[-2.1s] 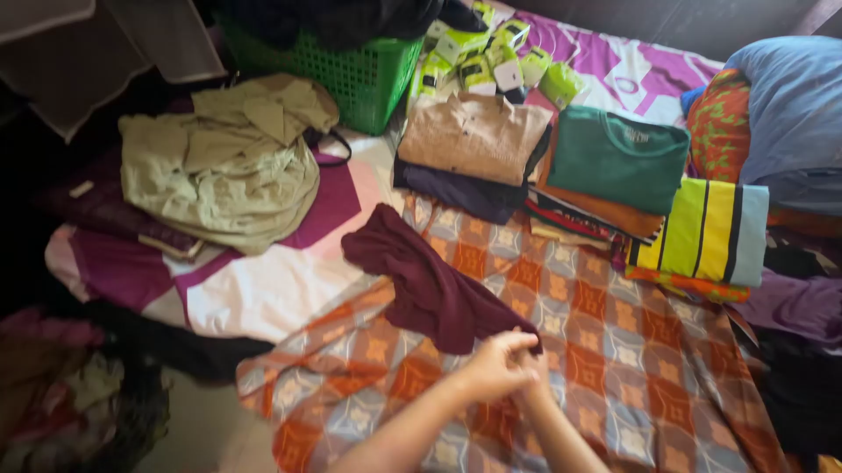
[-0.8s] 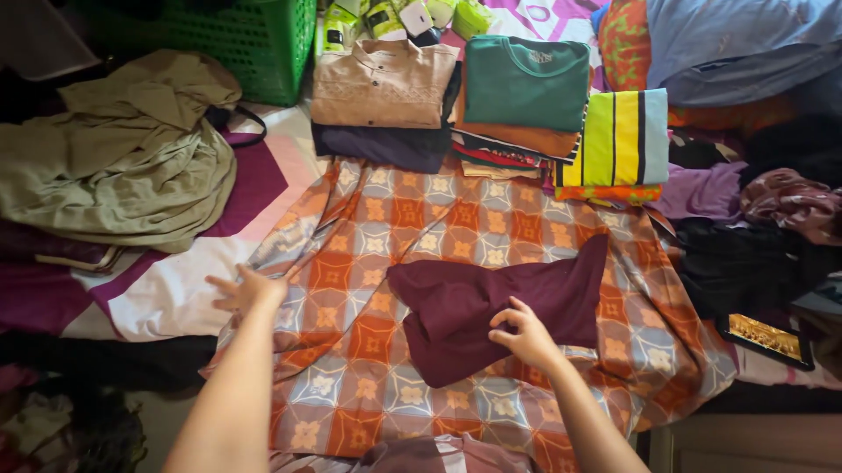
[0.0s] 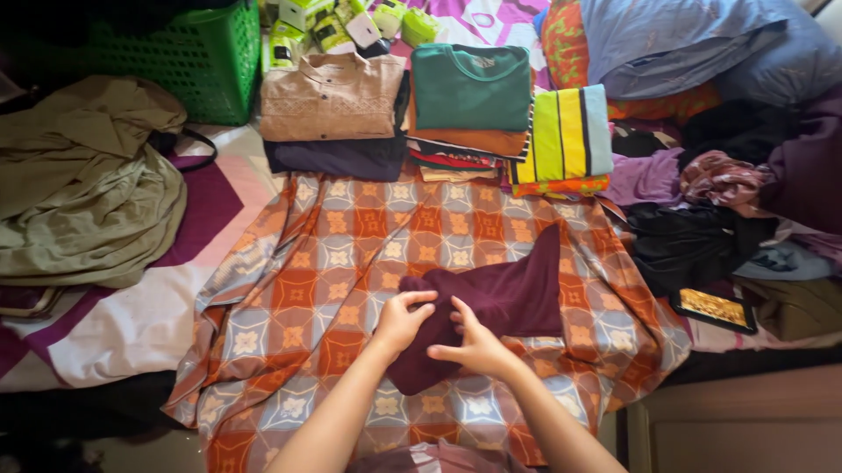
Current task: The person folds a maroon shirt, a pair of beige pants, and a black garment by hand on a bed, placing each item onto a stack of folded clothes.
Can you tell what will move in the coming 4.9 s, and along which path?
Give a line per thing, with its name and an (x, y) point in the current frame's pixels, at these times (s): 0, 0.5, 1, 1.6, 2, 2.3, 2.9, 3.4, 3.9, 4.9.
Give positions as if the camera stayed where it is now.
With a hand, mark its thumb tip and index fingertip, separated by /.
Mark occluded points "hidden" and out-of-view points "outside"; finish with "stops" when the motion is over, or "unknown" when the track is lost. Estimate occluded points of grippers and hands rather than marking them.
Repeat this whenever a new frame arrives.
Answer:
maroon shorts: (476, 305) (446, 304) (484, 295) (470, 260) (454, 175) (436, 259) (432, 266) (433, 273) (408, 281) (427, 306)
left hand: (434, 305)/(436, 292) (405, 321)/(371, 268) (406, 311)/(415, 282) (334, 252)/(334, 239) (283, 201)/(290, 184) (345, 355)/(345, 344) (360, 375)/(360, 338) (354, 360)/(353, 342) (446, 344)/(441, 344) (437, 374)/(455, 377)
right hand: (436, 349)/(447, 303) (462, 277)/(447, 272) (552, 235)/(520, 227) (551, 190)/(545, 184) (636, 170)/(633, 156) (543, 324)/(534, 300) (489, 346)/(490, 317) (507, 345)/(510, 327) (461, 308)/(464, 287) (469, 253)/(480, 224)

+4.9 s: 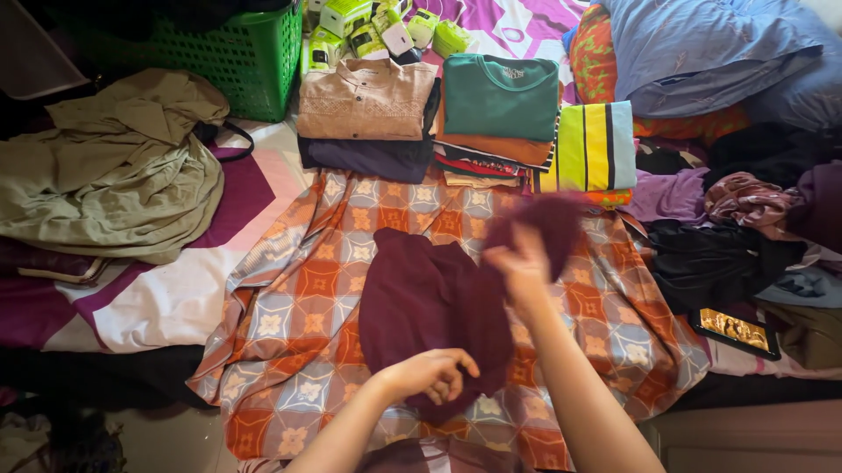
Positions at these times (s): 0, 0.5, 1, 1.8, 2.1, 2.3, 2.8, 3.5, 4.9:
maroon shorts: (447, 302) (402, 301) (420, 298) (398, 309) (396, 311) (390, 314) (467, 284) (442, 302) (426, 319)
left hand: (454, 368)/(471, 374) (407, 350)/(359, 343) (425, 345)/(423, 334) (326, 296)/(299, 294) (349, 318)/(304, 305) (346, 325)/(289, 318) (333, 251)/(342, 250) (365, 321)/(344, 310) (337, 307)/(352, 292)
right hand: (493, 253)/(507, 225) (451, 315)/(482, 297) (480, 308)/(472, 285) (486, 367)/(485, 334) (467, 352)/(499, 324) (462, 355)/(465, 344) (593, 256)/(581, 248) (535, 322)/(533, 322) (514, 334)/(528, 322)

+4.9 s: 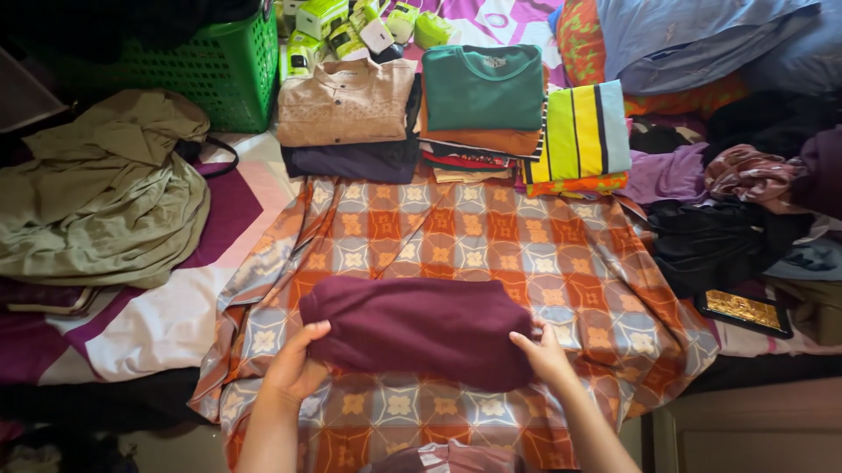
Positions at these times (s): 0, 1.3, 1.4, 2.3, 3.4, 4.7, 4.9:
maroon shorts: (418, 328) (448, 267) (436, 303) (428, 308) (425, 303) (413, 307) (418, 304)
left hand: (325, 324)/(341, 307) (343, 283)/(340, 265) (341, 318)/(338, 314) (366, 336)/(348, 309) (365, 342)/(327, 298) (326, 342)/(333, 339) (340, 312)/(332, 308)
right hand: (512, 335)/(527, 321) (534, 338)/(529, 302) (526, 368)/(520, 333) (492, 317)/(506, 289) (496, 311)/(533, 289) (469, 368)/(469, 315) (475, 375)/(471, 315)

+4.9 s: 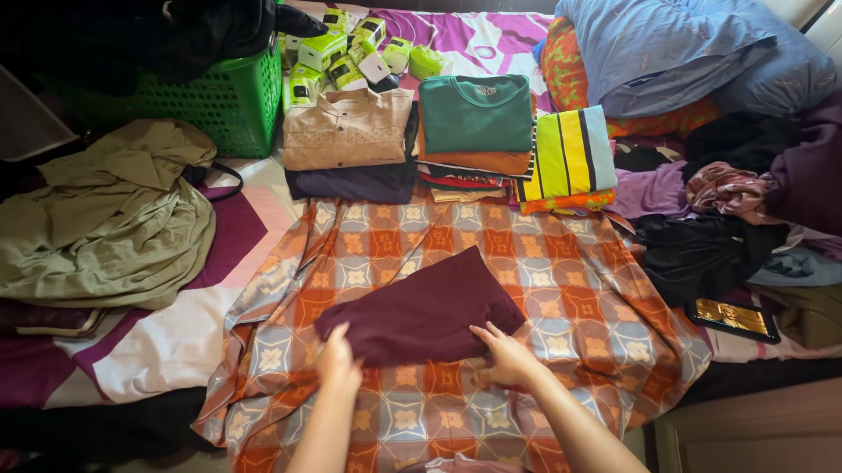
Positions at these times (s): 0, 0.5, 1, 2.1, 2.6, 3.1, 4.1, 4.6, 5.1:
maroon shorts: (421, 315) (481, 300) (480, 296) (474, 299) (442, 332) (405, 252) (353, 125) stops
khaki-beige garment: (105, 221) (105, 221) (105, 221) (105, 221) (105, 221) (105, 221) (105, 221) (109, 198) (428, 277)
left hand: (345, 324)/(336, 320) (455, 322)/(449, 304) (472, 352)/(474, 337) (408, 318)/(408, 298) (409, 341)/(388, 329) (350, 250)/(343, 227) (235, 277)/(205, 275) (237, 258)/(221, 240) (467, 352)/(472, 345)
right hand: (478, 384)/(472, 325) (491, 378)/(500, 340) (486, 351)/(503, 322) (516, 307)/(525, 280) (478, 337)/(479, 336) (450, 243)/(441, 228) (405, 315)/(413, 284) (409, 317)/(417, 288) (471, 297)/(468, 287)

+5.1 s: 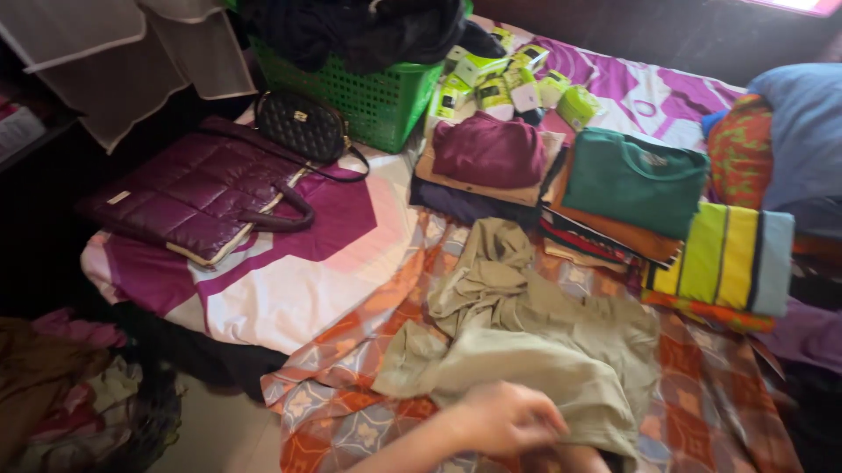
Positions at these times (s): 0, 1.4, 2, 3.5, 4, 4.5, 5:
khaki-beige garment: (526, 342) (582, 372) (596, 435) (548, 370) (558, 366) (557, 368) (581, 352)
left hand: (544, 439)/(548, 431) (554, 435)/(564, 425) (572, 463)/(637, 420) (425, 378)/(422, 371) (387, 326)/(384, 318) (453, 422)/(468, 380) (394, 279)/(388, 272)
right hand: (551, 368)/(548, 353) (570, 392)/(579, 361) outside (608, 455)/(666, 433) (785, 443)/(813, 428) (630, 463)/(646, 468) (826, 448)/(794, 411)

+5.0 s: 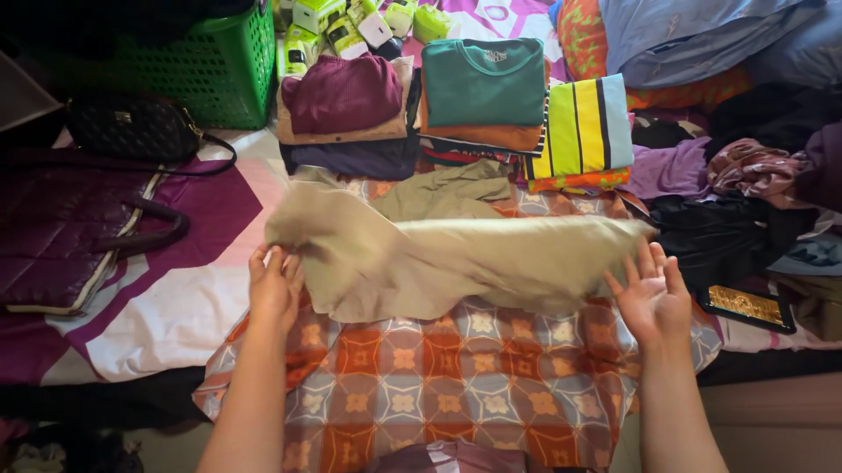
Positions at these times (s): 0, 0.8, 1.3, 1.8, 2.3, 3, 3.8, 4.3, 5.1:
khaki-beige garment: (454, 252) (439, 255) (472, 275) (459, 269) (362, 257) (464, 249) (384, 267) (422, 317) (486, 110)
left hand: (280, 252)/(276, 248) (330, 312)/(324, 310) (359, 259)/(339, 231) (300, 229)/(298, 227) (36, 187)/(81, 191) (467, 370)/(425, 306) (226, 201)/(237, 178) (291, 388)/(294, 369) (198, 118)/(200, 92)
right hand: (667, 257)/(645, 238) (592, 265)/(603, 266) (644, 313)/(640, 312) (642, 314)/(635, 309) (511, 367)/(503, 322) (572, 227)/(550, 204) (617, 266)/(591, 261) (633, 322)/(610, 317) outside

